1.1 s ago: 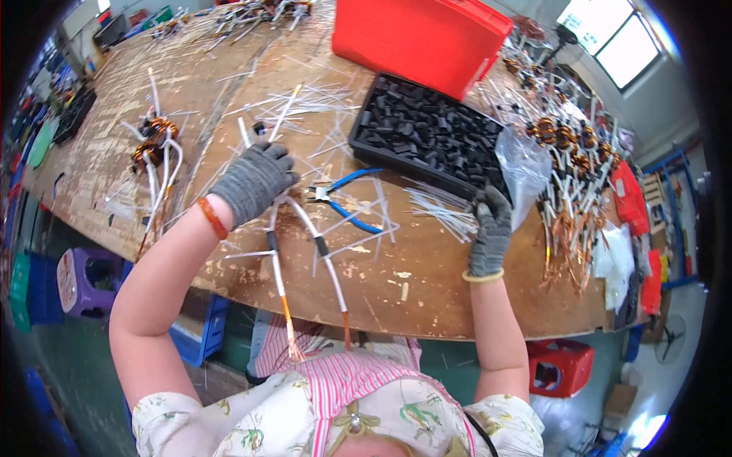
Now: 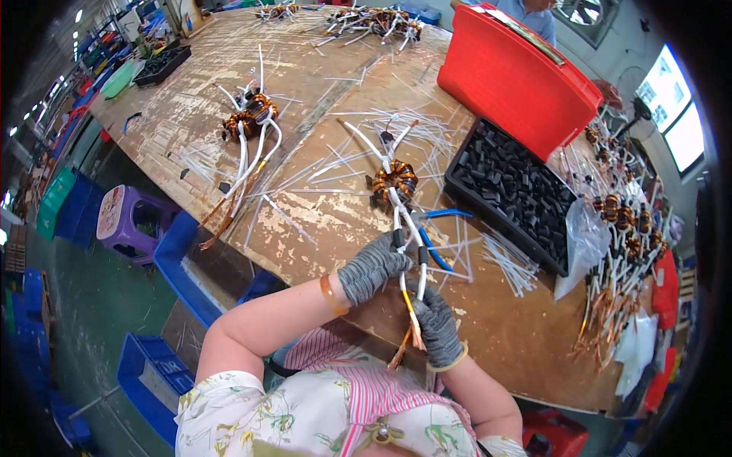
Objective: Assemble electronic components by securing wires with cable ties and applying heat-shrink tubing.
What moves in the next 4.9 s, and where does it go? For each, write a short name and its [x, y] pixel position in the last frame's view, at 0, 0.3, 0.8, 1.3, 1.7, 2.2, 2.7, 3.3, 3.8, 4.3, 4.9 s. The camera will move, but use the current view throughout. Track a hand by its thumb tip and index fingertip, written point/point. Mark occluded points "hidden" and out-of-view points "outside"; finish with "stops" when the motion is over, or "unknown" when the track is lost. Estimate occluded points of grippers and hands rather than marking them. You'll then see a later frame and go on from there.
copper coil with white-sleeved wires: [395, 184] [369, 162] [340, 156] [350, 151] [341, 154] [339, 154] [339, 154] [338, 153] [339, 153] [332, 151] [398, 170]
blue-handled cutting pliers: [432, 232] [432, 232] [432, 232] [432, 232] [420, 221] [423, 228] [401, 227] [402, 230] [395, 207] [425, 211] [447, 243]
left hand: [414, 259]/[418, 241] [374, 238]/[389, 221] [390, 242]/[396, 232] [394, 243]/[396, 243] [391, 240]/[393, 236] [387, 237]/[391, 235] [385, 236]/[390, 230] [384, 234]/[388, 229] [385, 236]/[387, 234] [365, 230]/[364, 230] [365, 245]/[359, 249]
right hand: [412, 302]/[410, 287] [397, 282]/[399, 265] [381, 258]/[381, 248] [444, 251]/[455, 207] [431, 251]/[442, 215] [433, 249]/[441, 221] [420, 248]/[424, 213] [413, 250]/[416, 234] [410, 228]/[414, 192] [424, 233]/[425, 226] [440, 259]/[449, 239]

